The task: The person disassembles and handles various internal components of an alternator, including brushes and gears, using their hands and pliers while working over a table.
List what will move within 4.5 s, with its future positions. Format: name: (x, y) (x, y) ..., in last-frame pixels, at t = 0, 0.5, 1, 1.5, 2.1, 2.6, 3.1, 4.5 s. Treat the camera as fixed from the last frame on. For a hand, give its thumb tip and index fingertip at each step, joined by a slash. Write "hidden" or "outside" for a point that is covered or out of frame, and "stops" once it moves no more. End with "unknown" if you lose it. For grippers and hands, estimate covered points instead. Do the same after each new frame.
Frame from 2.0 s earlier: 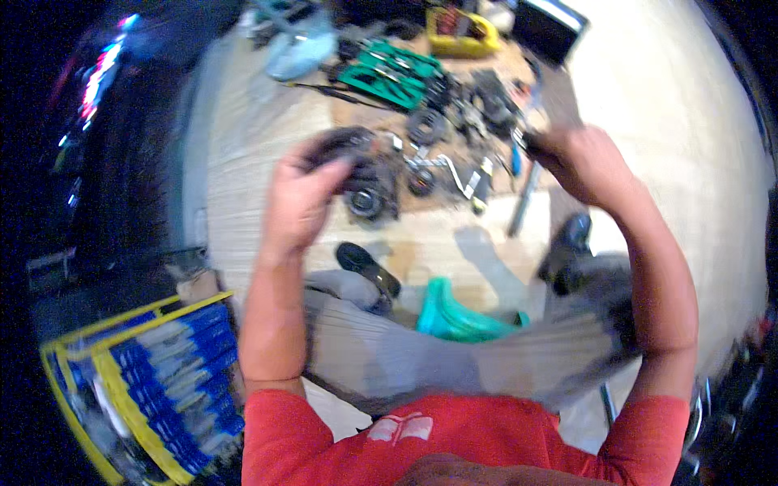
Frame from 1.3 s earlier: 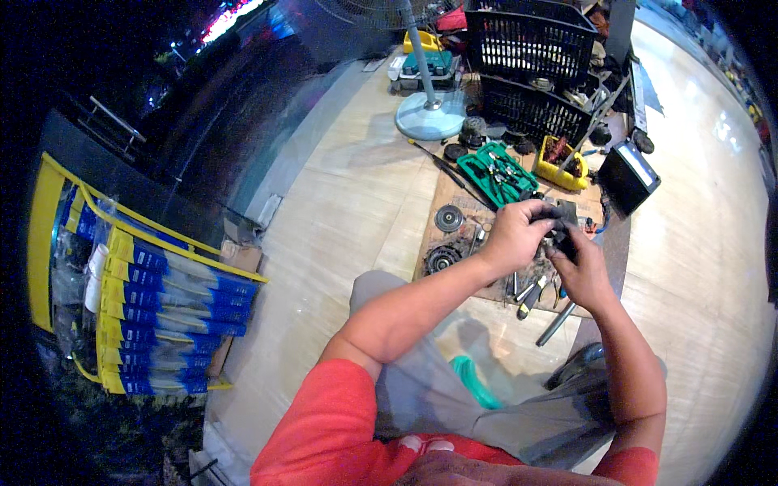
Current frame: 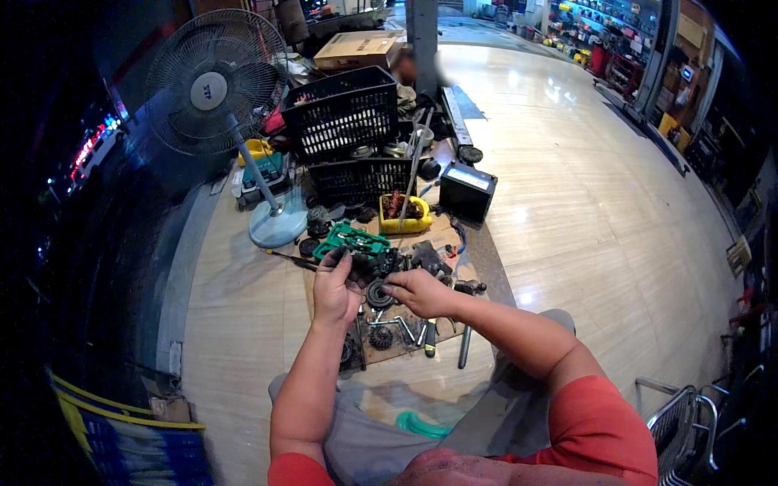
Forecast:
thin short wire: (367, 275) (376, 273) (383, 267) (384, 265) (389, 255) (387, 262) (385, 267) (387, 277)
left hand: (346, 253)/(347, 244) (358, 253)/(364, 246) (361, 250)/(364, 242) (364, 249)/(369, 238) (360, 248)/(366, 245) (362, 249)/(367, 245) (366, 249)/(373, 245) (380, 270)/(384, 267)
right hand: (386, 290)/(389, 291) (392, 288)/(398, 289) (397, 289)/(402, 291) (398, 284)/(404, 290) (411, 259)/(408, 265) (403, 276)/(406, 279) (402, 287)/(403, 287) (395, 284)/(397, 280)

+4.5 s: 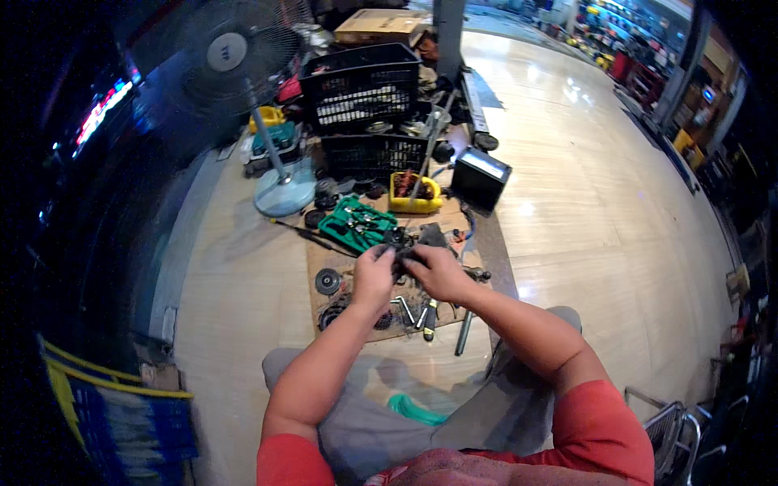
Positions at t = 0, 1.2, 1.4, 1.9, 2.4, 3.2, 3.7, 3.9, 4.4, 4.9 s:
thin short wire: (399, 256) (407, 257) (414, 261) (414, 264) (410, 261) (390, 263) (408, 264) (415, 268) (403, 256) (390, 265)
left hand: (392, 248)/(396, 245) (394, 250)/(402, 247) (404, 264)/(410, 264) (412, 272)/(414, 274) (405, 263)/(404, 266) (367, 239)/(377, 235) (400, 264)/(409, 262) (409, 275)/(415, 274) (391, 254)/(396, 249) (373, 243)/(379, 232)
right hand: (407, 264)/(408, 260) (421, 275)/(422, 268) (428, 266)/(432, 261) (424, 261)/(431, 257) (419, 266)/(426, 261) (400, 278)/(401, 272) (420, 275)/(421, 266) (425, 267)/(430, 259) (410, 267)/(415, 266) (398, 278)/(397, 273)

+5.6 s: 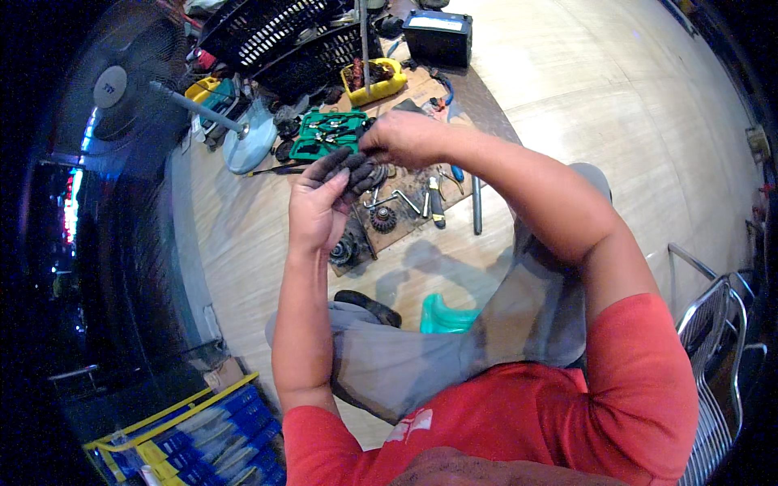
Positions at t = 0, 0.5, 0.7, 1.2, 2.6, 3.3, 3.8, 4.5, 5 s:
thin short wire: (359, 163) (362, 164) (345, 160) (340, 172) (339, 180) (342, 173) (365, 174) (340, 179) (339, 179)
left hand: (342, 172)/(346, 150) (363, 178)/(367, 163) (333, 164)/(338, 150) (313, 158)/(313, 139) (310, 160)/(316, 141) (314, 161)/(320, 147) (352, 181)/(364, 170) (323, 160)/(331, 148) (307, 159)/(312, 147)
right hand: (372, 167)/(375, 157) (367, 155)/(375, 145) (358, 166)/(367, 158) (354, 181)/(356, 174) (353, 192)/(358, 185) (358, 185)/(360, 179) (379, 177)/(378, 171) (354, 190)/(358, 184) (355, 191)/(359, 180)

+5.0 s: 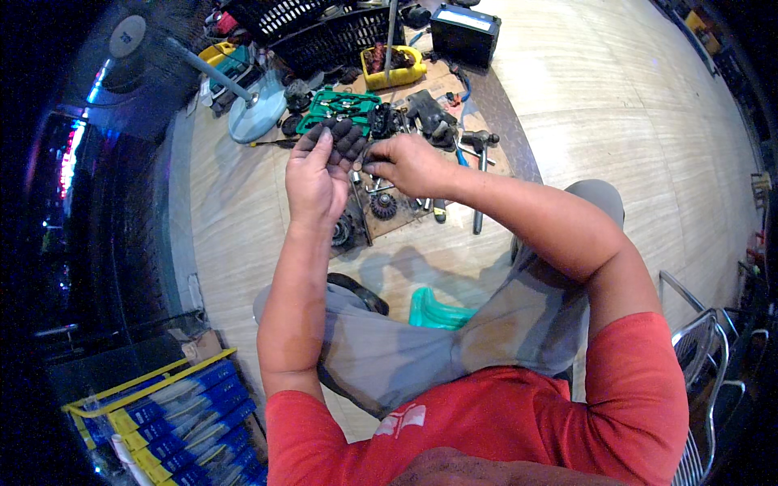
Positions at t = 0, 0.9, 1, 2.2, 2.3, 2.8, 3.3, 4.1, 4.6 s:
thin short wire: (354, 157) (354, 142) (350, 145) (383, 147) (382, 147) (356, 147) (349, 162) (370, 146) (353, 159)
left hand: (324, 131)/(331, 120) (336, 125)/(344, 113) (323, 126)/(331, 113) (375, 161)/(388, 157) (377, 162)/(387, 158) (337, 138)/(348, 132) (319, 135)/(330, 125) (364, 151)/(374, 149) (329, 135)/(338, 127)
right hand: (367, 172)/(372, 161) (361, 154)/(360, 136) (363, 158)/(363, 148) (392, 139)/(392, 128) (391, 139)/(393, 128) (374, 159)/(380, 150) (365, 177)/(366, 166) (378, 144)/(387, 134) (368, 172)/(373, 166)

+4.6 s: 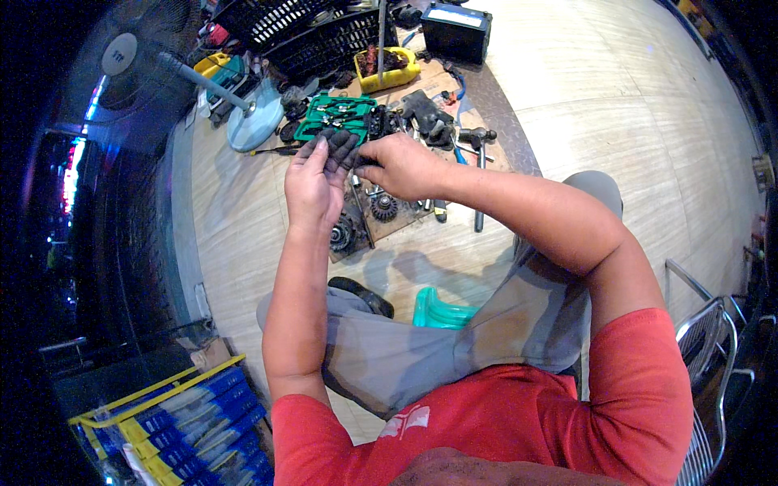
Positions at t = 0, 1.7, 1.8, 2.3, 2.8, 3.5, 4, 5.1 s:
thin short wire: (346, 163) (362, 150) (363, 151) (364, 149) (371, 159) (356, 145) (351, 146) (357, 148)
left hand: (321, 141)/(330, 132) (357, 157)/(362, 153) (357, 157)/(362, 153) (357, 158)/(359, 150) (363, 165)/(367, 156) (349, 148)/(352, 139) (344, 144)/(351, 124) (358, 161)/(356, 135)
right hand: (361, 174)/(366, 168) (380, 148)/(380, 142) (379, 148)/(379, 143) (379, 146)/(384, 139) (382, 163)/(383, 152) (366, 149)/(374, 141) stops

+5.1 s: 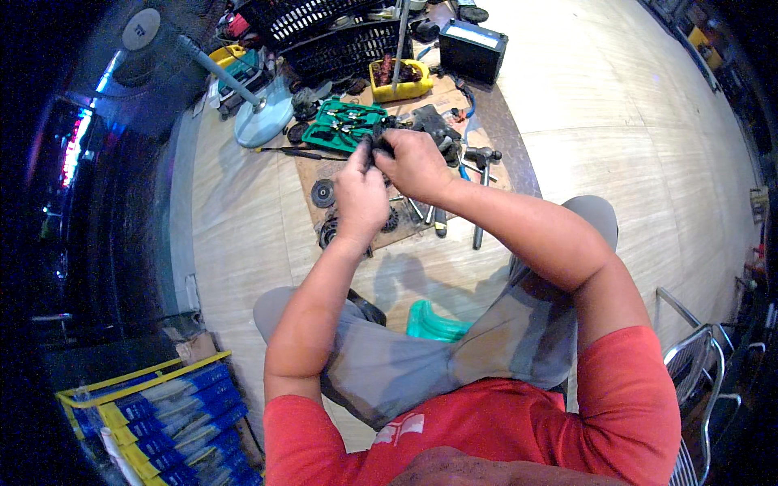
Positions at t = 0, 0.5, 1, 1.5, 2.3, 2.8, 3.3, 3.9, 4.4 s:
thin short wire: (372, 156) (367, 151) (370, 146) (367, 147) (389, 140) (383, 139) (387, 142) stops
left hand: (371, 169)/(371, 143) (364, 155)/(364, 146) (365, 148)/(362, 138) (362, 153)/(361, 140) (386, 165)/(383, 156) (374, 170)/(374, 157) (384, 160)/(385, 154) (389, 165)/(389, 158) (394, 169)/(392, 159)
right hand: (377, 154)/(388, 152) (371, 154)/(385, 152) (375, 147)/(384, 146) (378, 145)/(381, 146) (394, 129)/(398, 139) (392, 133)/(398, 140) (389, 126)/(385, 133) (389, 132)/(395, 145) (394, 131)/(398, 138)

